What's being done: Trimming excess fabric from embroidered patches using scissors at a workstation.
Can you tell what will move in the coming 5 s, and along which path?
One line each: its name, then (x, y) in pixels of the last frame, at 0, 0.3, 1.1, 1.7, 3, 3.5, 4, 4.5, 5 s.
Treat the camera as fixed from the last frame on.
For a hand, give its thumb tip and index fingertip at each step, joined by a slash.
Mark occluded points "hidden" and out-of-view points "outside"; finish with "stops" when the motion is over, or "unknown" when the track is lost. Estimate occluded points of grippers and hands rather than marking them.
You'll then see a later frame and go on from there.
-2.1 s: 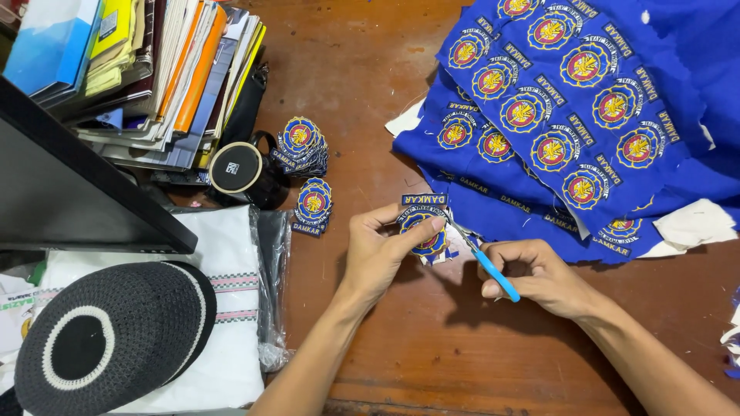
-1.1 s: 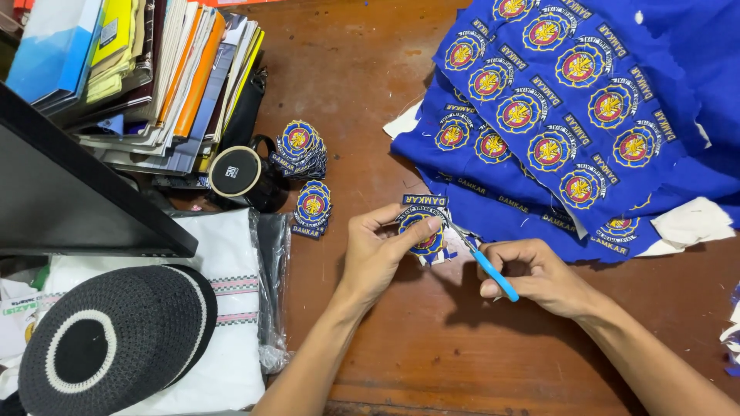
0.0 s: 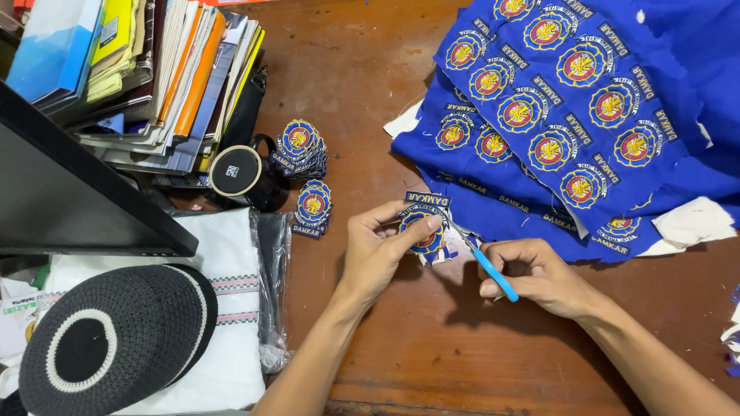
blue-handled scissors: (481, 258) (480, 256) (483, 251) (482, 248) (491, 229) (496, 223) (491, 227) (475, 249) (472, 253)
embroidered DAMKAR patch: (423, 222) (423, 222) (418, 217) (414, 213) (425, 223) (419, 212) (427, 196) (414, 207) (416, 214)
left hand: (444, 221)/(435, 207) (445, 221)/(436, 205) (438, 216)/(426, 199) (435, 212)/(422, 195) (442, 220)/(434, 216) (432, 219)/(436, 197) (428, 239)/(438, 185) (434, 211)/(401, 168) (436, 211)/(420, 198)
right hand: (478, 290)/(502, 294) (475, 286)/(501, 293) (478, 289)/(503, 296) (474, 280)/(504, 290) (480, 261)/(493, 256) (483, 251)/(491, 248) (480, 258)/(488, 259) (469, 282)/(485, 284) (467, 286)/(484, 288)

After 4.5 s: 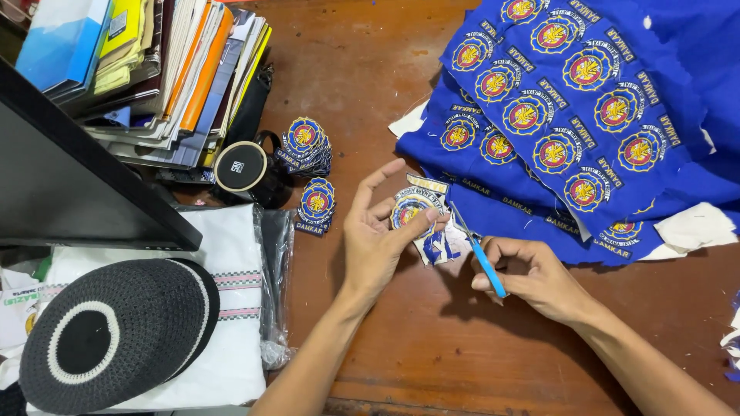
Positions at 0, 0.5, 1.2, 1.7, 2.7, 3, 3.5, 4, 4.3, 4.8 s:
left hand: (439, 211)/(407, 167) (441, 211)/(424, 198) (443, 210)/(425, 198) (443, 211)/(425, 200) (441, 209)/(423, 200) (442, 208)/(424, 199) (443, 210)/(426, 202) (446, 208)/(428, 202) stops

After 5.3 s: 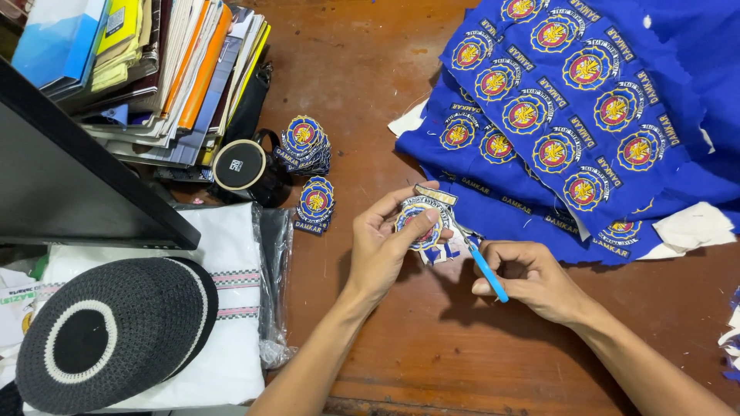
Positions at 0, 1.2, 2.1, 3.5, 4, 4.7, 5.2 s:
blue-handled scissors: (478, 255) (477, 252) (484, 256) (480, 257) (479, 255) (495, 239) (517, 214)
left hand: (439, 211)/(432, 187) (441, 212)/(434, 188) (438, 213)/(425, 180) (436, 210)/(425, 183) (439, 211)/(426, 189) (436, 209)/(425, 191) (433, 219)/(435, 212)
right hand: (469, 288)/(492, 293) (468, 282)/(492, 290) (483, 284)/(501, 292) (477, 288)/(496, 292) (474, 284)/(492, 287) (482, 273)/(505, 282) (496, 235)/(508, 239)

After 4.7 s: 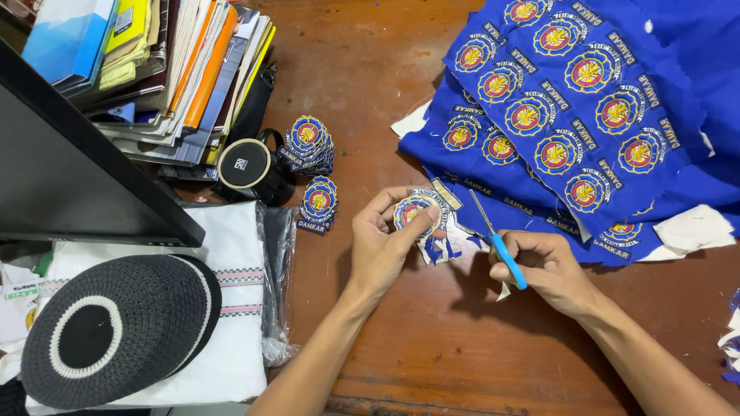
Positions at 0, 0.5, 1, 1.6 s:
blue-handled scissors: (497, 240) (519, 216) (512, 218) (512, 217)
left hand: (439, 210)/(428, 192) (436, 220)/(438, 212) (420, 235)/(442, 227) (412, 234)/(440, 229)
right hand: (484, 274)/(507, 282) (498, 236)/(510, 240) (493, 239)/(515, 234) (497, 241)/(520, 240)

